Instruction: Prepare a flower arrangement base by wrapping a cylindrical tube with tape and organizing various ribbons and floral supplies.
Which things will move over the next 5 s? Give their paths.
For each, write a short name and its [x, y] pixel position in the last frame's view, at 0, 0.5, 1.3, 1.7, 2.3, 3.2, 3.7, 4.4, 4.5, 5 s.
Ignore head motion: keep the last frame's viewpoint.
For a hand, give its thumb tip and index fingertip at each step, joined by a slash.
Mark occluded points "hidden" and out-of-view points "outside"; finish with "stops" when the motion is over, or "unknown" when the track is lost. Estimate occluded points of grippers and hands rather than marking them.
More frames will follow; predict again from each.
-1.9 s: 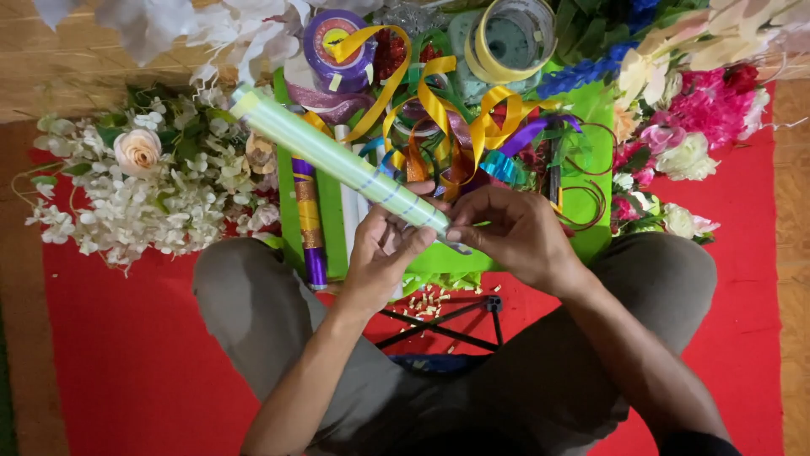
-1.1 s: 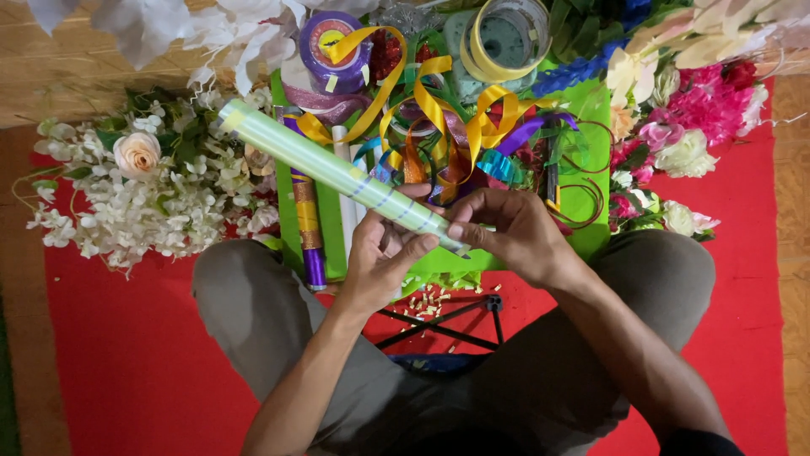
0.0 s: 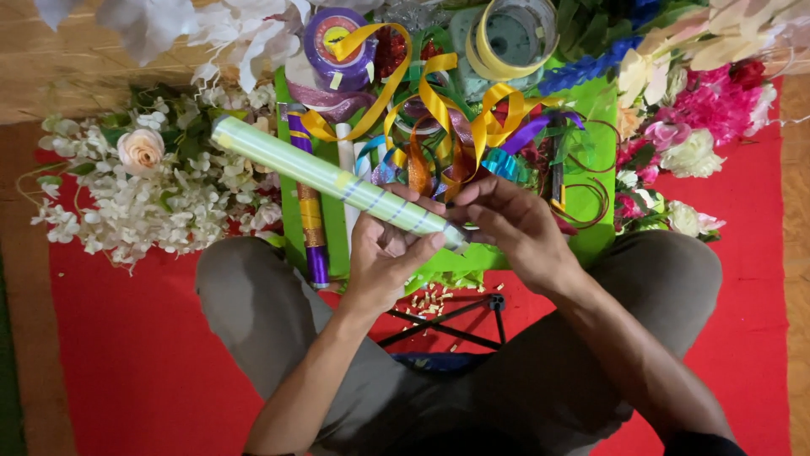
light green ribbon-wrapped tube: [337, 182] [318, 192] [304, 186] [307, 186] [314, 185] [371, 191] stops
left hand: [443, 243]/[417, 200] [441, 242]/[413, 199] [412, 226]/[398, 197] [414, 230]/[399, 200] [419, 234]/[403, 204] [452, 254]/[441, 224] [458, 257]/[450, 230] stops
right hand: [468, 209]/[458, 200] [447, 233]/[448, 207] [517, 200]/[510, 192] [533, 248]/[533, 227] [541, 232]/[541, 231] [534, 255]/[530, 240] [487, 263]/[480, 250] [471, 257]/[468, 247] [471, 255]/[468, 245] [473, 253]/[472, 238]

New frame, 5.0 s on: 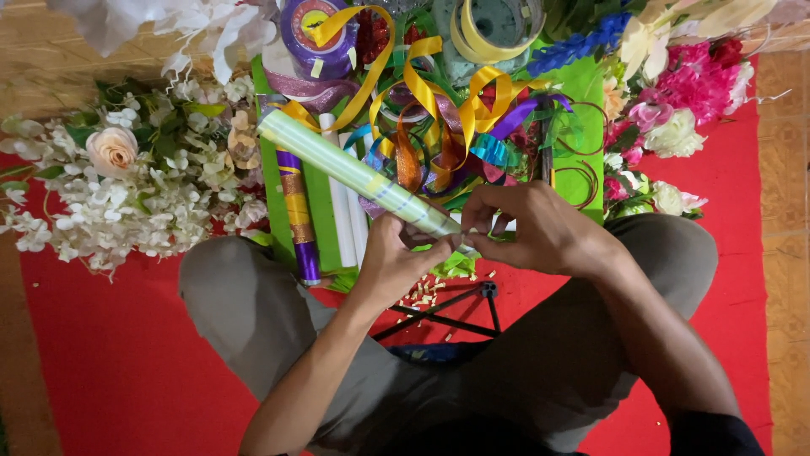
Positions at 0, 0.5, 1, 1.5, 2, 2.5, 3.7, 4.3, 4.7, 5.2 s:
light green ribbon-wrapped tube: [363, 179] [360, 186] [341, 197] [331, 217] [337, 232] [334, 219] [341, 229] [336, 219] [330, 214] [346, 251]
left hand: [456, 251]/[440, 219] [465, 257]/[448, 219] [456, 242]/[436, 211] [459, 238]/[431, 208] [457, 237]/[432, 211] [455, 233]/[429, 206] [464, 230]/[441, 209] [463, 231]/[437, 204] [456, 232]/[431, 205] [466, 238]/[447, 217]
right hand: [468, 241]/[467, 226] [473, 238]/[466, 213] [471, 221]/[456, 207] [466, 220]/[455, 205] [474, 208]/[464, 209] [468, 219]/[457, 203] [470, 202]/[463, 207] [471, 207]/[463, 209] [469, 213]/[458, 205] [472, 203]/[466, 208]

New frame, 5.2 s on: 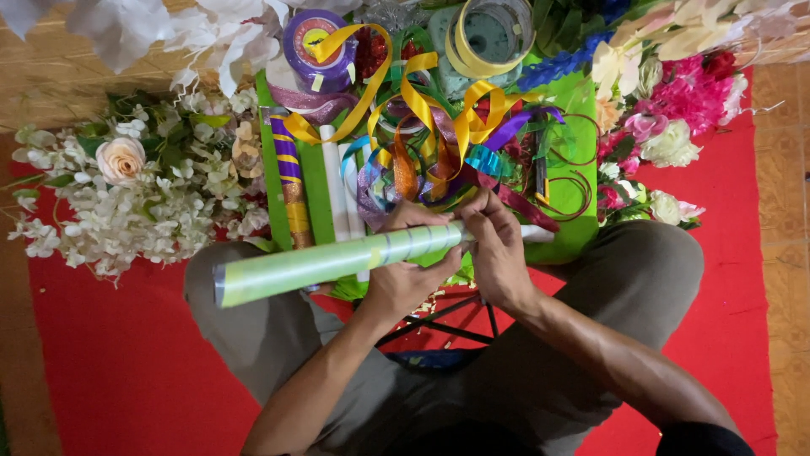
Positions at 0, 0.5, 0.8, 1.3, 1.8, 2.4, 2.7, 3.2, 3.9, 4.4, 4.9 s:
light green ribbon-wrapped tube: [344, 258] [325, 215] [328, 246] [349, 278] [341, 273] [333, 242] [340, 255] [344, 246] [353, 261] [365, 276] [372, 282]
left hand: [460, 246]/[441, 226] [440, 238]/[415, 216] [448, 229]/[419, 209] [458, 237]/[434, 220] [455, 238]/[430, 219] [448, 234]/[419, 215] [451, 239]/[424, 218] [454, 231]/[428, 213] [462, 235]/[438, 217] [464, 237]/[443, 223] [466, 236]/[452, 225]
right hand: [467, 212]/[461, 217] [463, 216]/[455, 227] [458, 215]/[463, 227] [460, 197]/[474, 225] [459, 216]/[460, 223] [472, 210]/[453, 220] [460, 208]/[461, 221] [479, 198]/[459, 215] [466, 201]/[466, 220] stops

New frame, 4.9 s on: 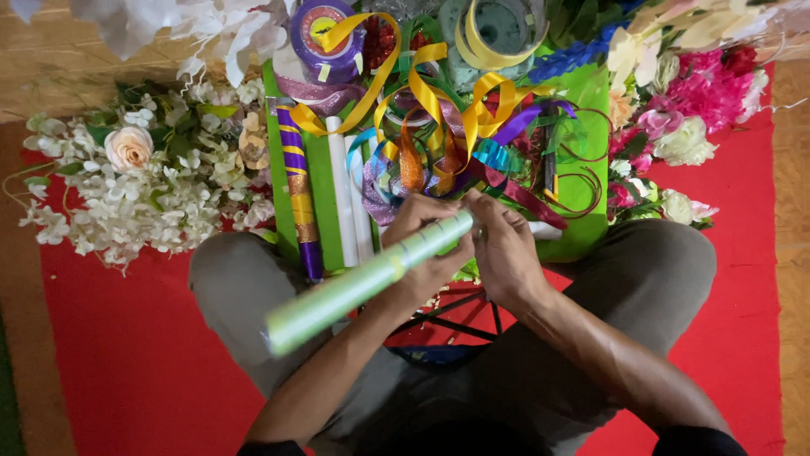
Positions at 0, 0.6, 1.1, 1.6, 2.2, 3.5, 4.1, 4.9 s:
light green ribbon-wrapped tube: [375, 275] [359, 265] [364, 265] [358, 266] [354, 257] [356, 265] [359, 269] [328, 217]
left hand: [471, 231]/[457, 219] [465, 230]/[442, 213] [467, 230]/[447, 216] [459, 231]/[443, 213] [459, 229]/[435, 212] [461, 229]/[440, 215] [459, 226]/[443, 213] [450, 219]/[426, 198]
right hand: [473, 196]/[465, 209] [470, 199]/[467, 212] [471, 201]/[469, 217] [473, 212]/[472, 224] [482, 199]/[461, 202] [465, 203]/[465, 213] [461, 202]/[466, 214] [438, 241]/[452, 196]

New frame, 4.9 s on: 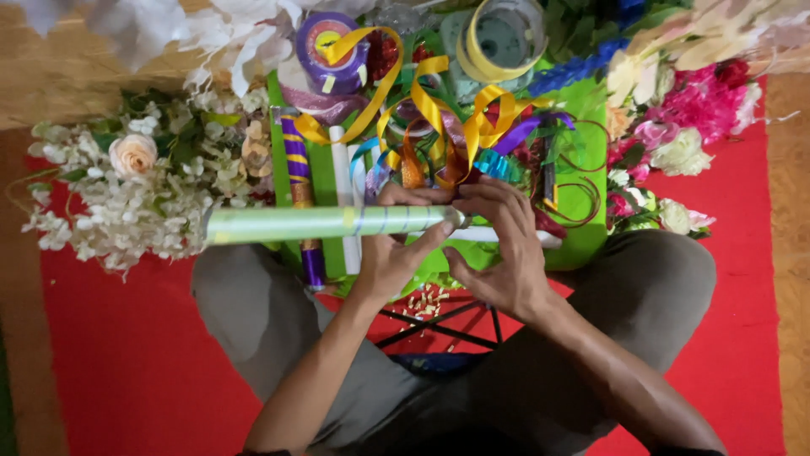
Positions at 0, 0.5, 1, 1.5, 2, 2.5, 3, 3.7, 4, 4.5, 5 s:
light green ribbon-wrapped tube: [333, 223] [374, 151] [382, 163] [311, 203] [332, 205] stops
left hand: [454, 226]/[430, 205] [395, 202]/[427, 176] [389, 186]/[385, 163] [312, 212]/[306, 201] [340, 207]/[323, 194] [324, 200]/[315, 189] [305, 186]/[292, 175] [290, 181]/[279, 173] [254, 196]/[275, 174] [309, 189]/[333, 219] [305, 177]/[310, 174]
right hand: [441, 248]/[455, 203] [433, 246]/[441, 212] [412, 268]/[412, 233] [436, 260]/[423, 236] [429, 270]/[419, 246] [432, 271]/[421, 251] [464, 231]/[452, 215] [490, 205]/[492, 200] [560, 175]/[552, 193] [543, 206]/[524, 205] [415, 185]/[411, 175]

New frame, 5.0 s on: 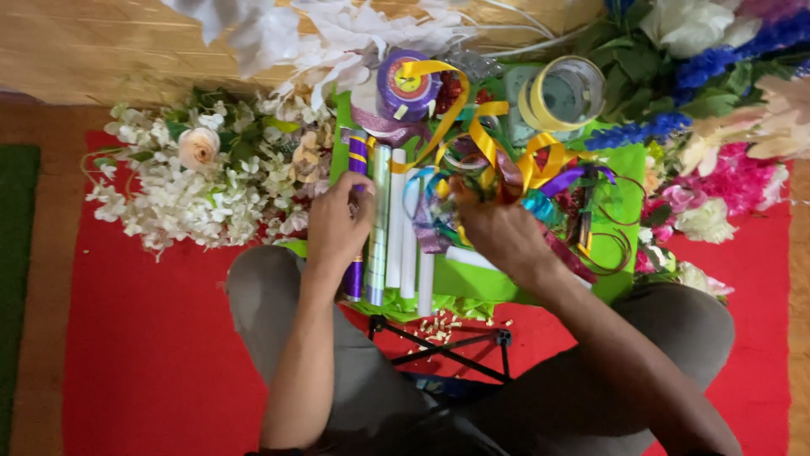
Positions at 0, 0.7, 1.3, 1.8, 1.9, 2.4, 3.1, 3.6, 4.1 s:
pink glitter ribbon: [428, 225] [432, 225] [510, 189] [564, 203] [552, 195] [506, 168] [511, 154] [580, 166] [580, 166]
pink glitter ribbon: [387, 128] [387, 128] [387, 128] [387, 128] [387, 128] [387, 128] [394, 126] [532, 143] [464, 137]
tangle of colourful ribbons: [496, 175] [500, 165] [525, 178] stops
left hand: [370, 194]/[374, 192] [398, 216]/[400, 204] [420, 221]/[423, 207] [500, 219]/[498, 216] [475, 209]/[475, 214] [384, 146]/[388, 156] [373, 118]/[372, 111] [576, 124]/[545, 136] [391, 105]/[379, 105]
right hand: [466, 217]/[463, 207] [457, 247]/[457, 213] [549, 165]/[547, 155] [600, 195]/[592, 182] [629, 188]/[605, 177] [607, 186]/[599, 181] [597, 171]/[610, 142] [475, 217]/[481, 183] [543, 224]/[522, 214]

